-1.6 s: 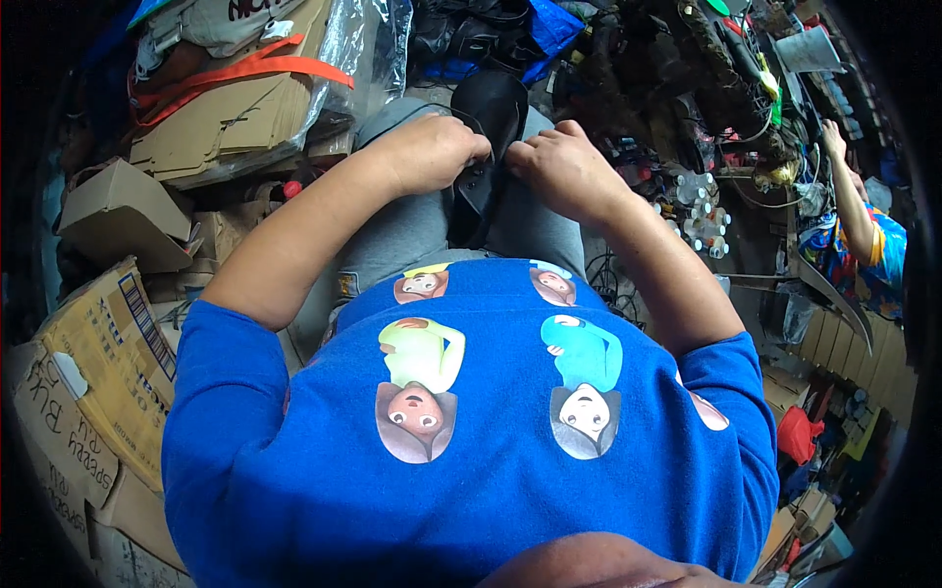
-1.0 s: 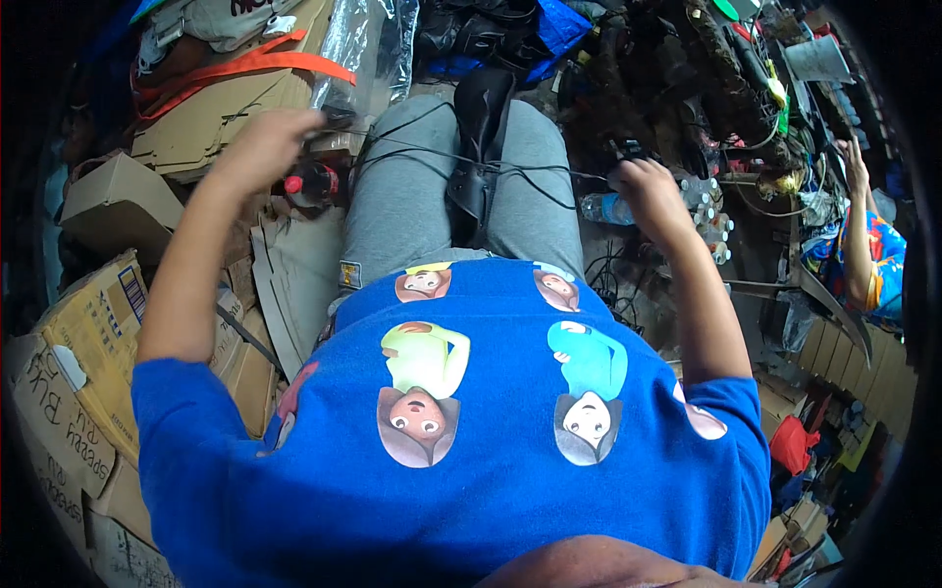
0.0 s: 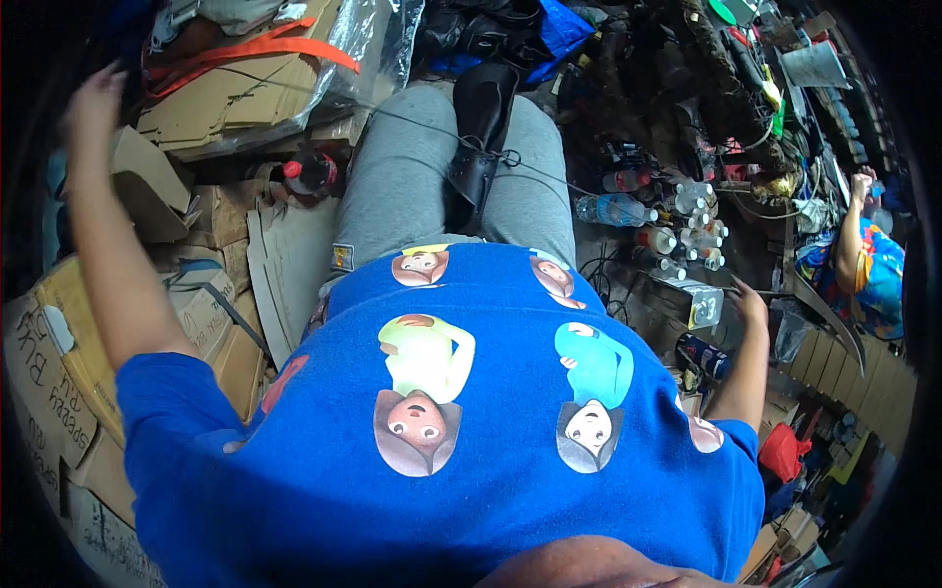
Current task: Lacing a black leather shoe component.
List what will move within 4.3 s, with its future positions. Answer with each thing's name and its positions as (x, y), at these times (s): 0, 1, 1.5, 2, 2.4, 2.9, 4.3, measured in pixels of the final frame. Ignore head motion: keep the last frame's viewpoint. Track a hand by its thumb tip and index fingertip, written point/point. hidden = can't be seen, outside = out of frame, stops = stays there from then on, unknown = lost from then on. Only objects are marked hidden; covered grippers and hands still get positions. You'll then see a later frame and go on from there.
black leather shoe upper: (478, 141) (480, 164) (484, 162) (480, 160) (480, 160) (490, 148) (494, 142)
black lace with metal tips: (500, 156) (513, 163) (510, 163) (505, 167) (502, 155) (512, 165) (525, 173)
left hand: (152, 69)/(153, 55) (487, 143)/(512, 103) (484, 160)/(485, 149) (483, 158)/(495, 152) (475, 149)/(495, 148) (468, 145)/(481, 101) (487, 226)/(479, 159)
right hand: (717, 277)/(721, 260) (550, 160)/(545, 147) (529, 168)/(521, 158) (522, 179)/(511, 168) (526, 170)/(513, 168) (527, 152)/(521, 159) (511, 141)/(532, 86)

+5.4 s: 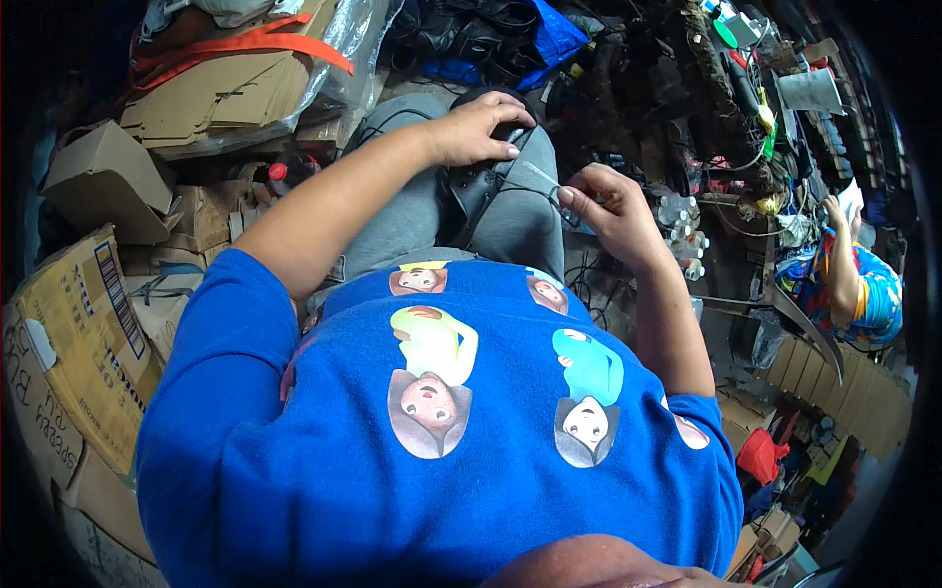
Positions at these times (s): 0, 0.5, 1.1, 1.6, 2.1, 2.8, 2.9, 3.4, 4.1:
black lace with metal tips: (523, 187) (511, 180) (511, 177) (510, 177) (506, 174) (475, 162) (476, 161) (489, 166) (493, 169)
left hand: (509, 156)/(532, 126) (499, 152)/(514, 140) (496, 154)/(515, 144) (485, 162)/(518, 146) (488, 147)/(510, 119) (422, 159)/(439, 148) (429, 160)/(444, 151) (458, 161)/(474, 155) (459, 169)/(473, 164)
right hand: (556, 201)/(560, 200) (540, 187)/(526, 172) (538, 186)/(524, 172) (541, 186)/(522, 173) (521, 182)/(517, 171) (525, 199)/(507, 178) (525, 200)/(508, 179) (541, 190)/(513, 174) (539, 185)/(511, 171)

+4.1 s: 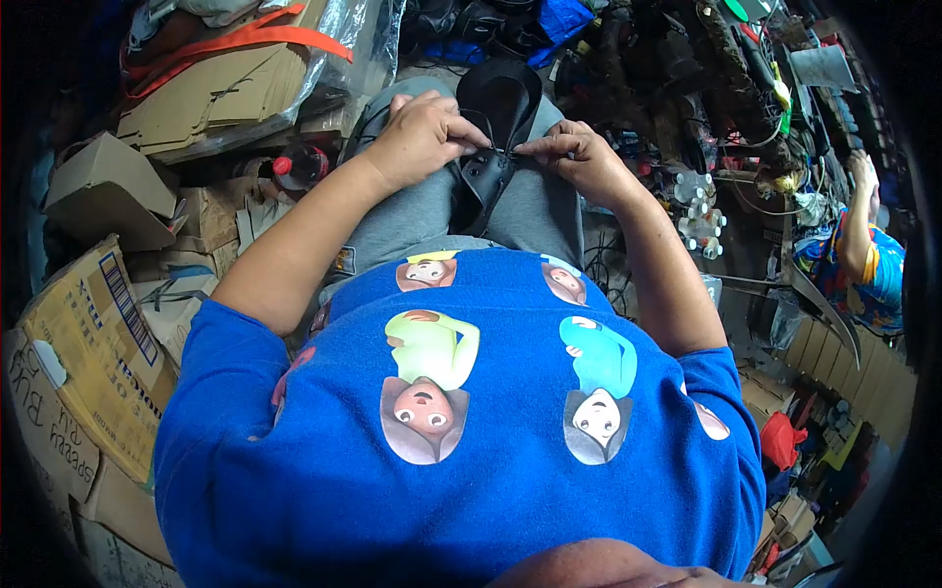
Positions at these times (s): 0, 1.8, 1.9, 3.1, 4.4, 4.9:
black lace with metal tips: (500, 150) (510, 154) (511, 154) (521, 148) (499, 149) (505, 151)
left hand: (465, 151)/(479, 146) (470, 144)/(468, 138) (472, 144)/(472, 137) (470, 142)/(480, 140) (169, 87)/(173, 72) (439, 156)/(457, 114)
right hand: (550, 164)/(520, 150) (532, 162)/(538, 154) (536, 164)/(543, 158) (594, 135)/(596, 126) (688, 200)/(690, 187) (566, 175)/(564, 144)

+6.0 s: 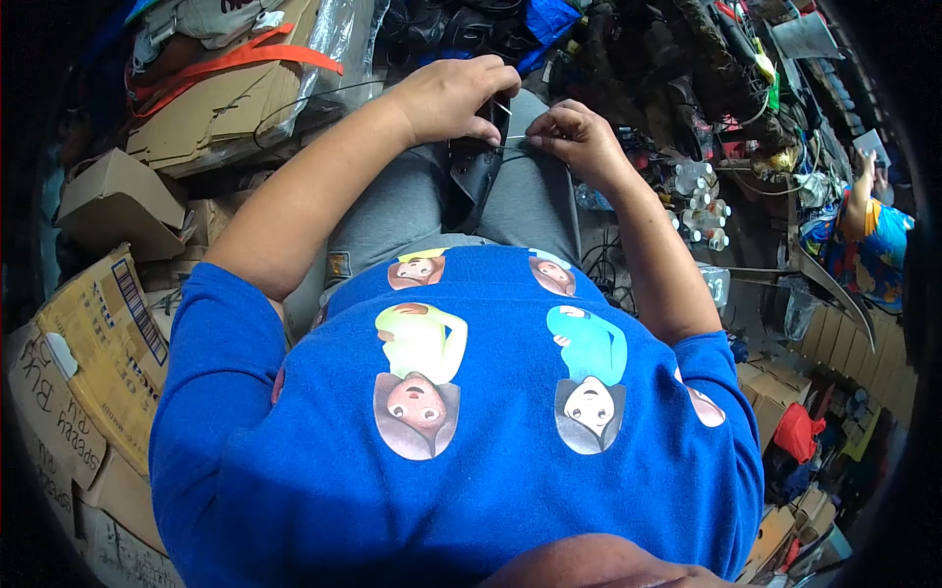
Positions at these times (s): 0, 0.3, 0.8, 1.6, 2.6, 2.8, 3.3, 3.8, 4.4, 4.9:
black leather shoe upper: (478, 150) (476, 149) (477, 147) (473, 144) (468, 140) (465, 139) (465, 139) (465, 139) (482, 148) (498, 147)
black lace with metal tips: (514, 140) (508, 140) (504, 142) (485, 142) (485, 144) (470, 147) (467, 141) (481, 150) (515, 161) (515, 161)
left hand: (495, 131)/(505, 94) (482, 129)/(487, 103) (489, 138)/(493, 129) (479, 138)/(490, 131) (458, 126)/(467, 79) (422, 155)/(421, 135) (347, 60)/(346, 89) (369, 132)/(369, 121) (500, 137)/(500, 120) (493, 127)/(493, 113)
right hand: (535, 142)/(532, 133) (527, 141)/(522, 134) (528, 141)/(522, 134) (514, 152)/(506, 146) (519, 127)/(511, 128) (515, 166)/(521, 152) (601, 95)/(598, 130) (580, 137)/(588, 95) (512, 126)/(521, 99) (531, 147)/(540, 144)

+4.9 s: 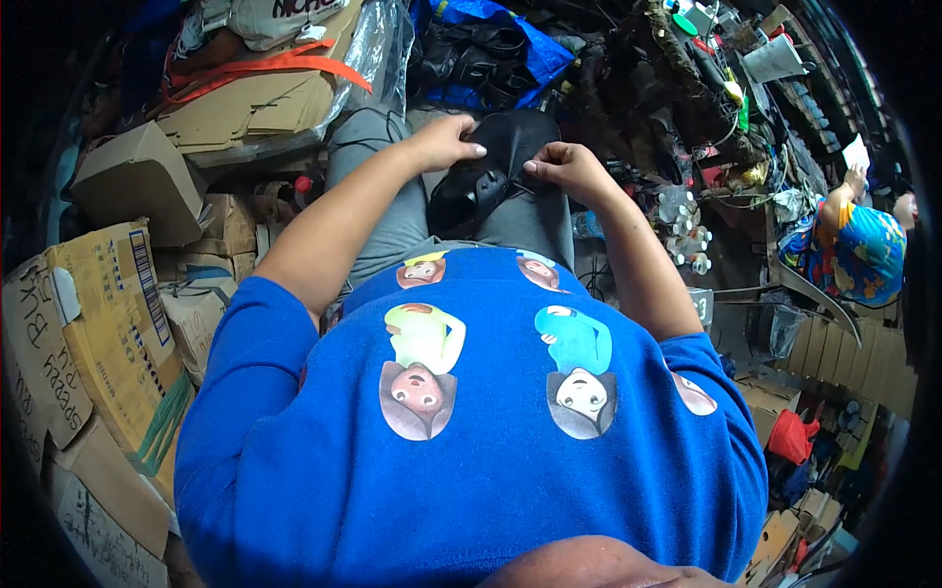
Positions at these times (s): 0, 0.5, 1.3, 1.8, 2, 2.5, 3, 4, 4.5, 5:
black lace with metal tips: (520, 188) (520, 188) (520, 188) (502, 166) (504, 169) (499, 168) (498, 166) (500, 168) (497, 166) (485, 158)
left hand: (488, 155)/(488, 144) (472, 140)/(462, 124) (498, 141)/(502, 116) (505, 155)/(511, 142) (497, 151)/(505, 145) (496, 154)/(507, 151) (491, 151)/(505, 151) (486, 160)/(514, 150) (483, 161)/(510, 148) (410, 133)/(416, 119)
right hand: (521, 173)/(529, 172) (503, 161)/(518, 156) (504, 166)/(521, 156) (538, 173)/(538, 168) (533, 180)/(521, 166) (527, 175)/(519, 169) (523, 179)/(516, 169) (524, 177)/(516, 170) (519, 176)/(511, 171) (517, 179)/(506, 165)

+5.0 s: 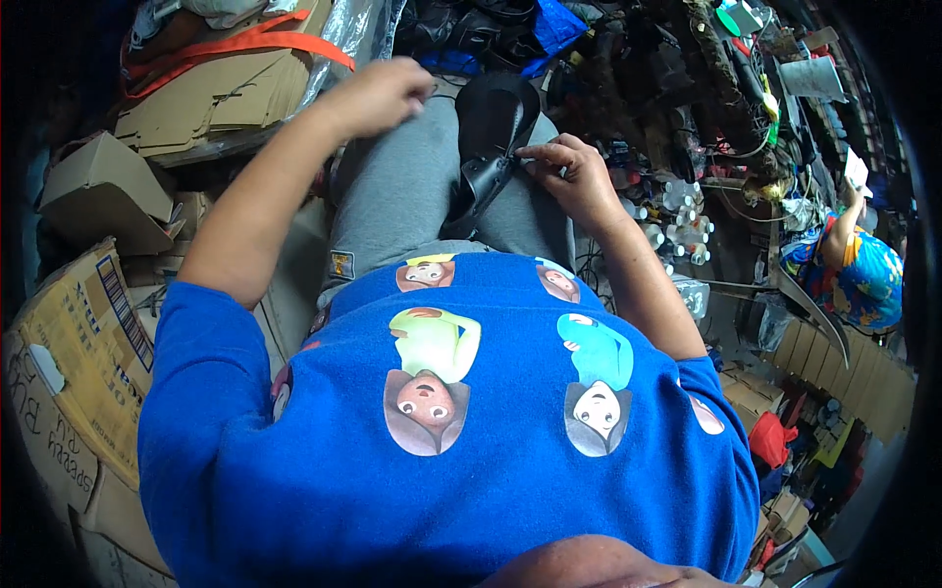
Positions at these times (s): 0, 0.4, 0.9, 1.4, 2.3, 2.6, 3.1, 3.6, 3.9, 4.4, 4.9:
black lace with metal tips: (503, 150) (489, 143) (505, 150) (482, 144) (504, 152) (508, 154) (504, 150) (503, 153) (514, 157) (520, 159) (532, 152)
left hand: (411, 109)/(419, 93) (433, 90)/(433, 73) outside (422, 149)/(448, 140) (468, 141)/(486, 141) (475, 143)/(501, 144) (482, 154)/(482, 141) (468, 145)/(460, 137) (487, 145)/(489, 138) (490, 150)/(494, 140) (492, 146)/(500, 141)
right hand: (532, 170)/(522, 153) (531, 174)/(515, 157) (536, 178)/(523, 157) (536, 178)/(517, 159) (546, 168)/(518, 152) (540, 168)/(517, 149) (516, 164)/(516, 148) (530, 166)/(540, 165) (549, 183)/(552, 179) (546, 184)/(547, 177) (587, 131)/(591, 131)

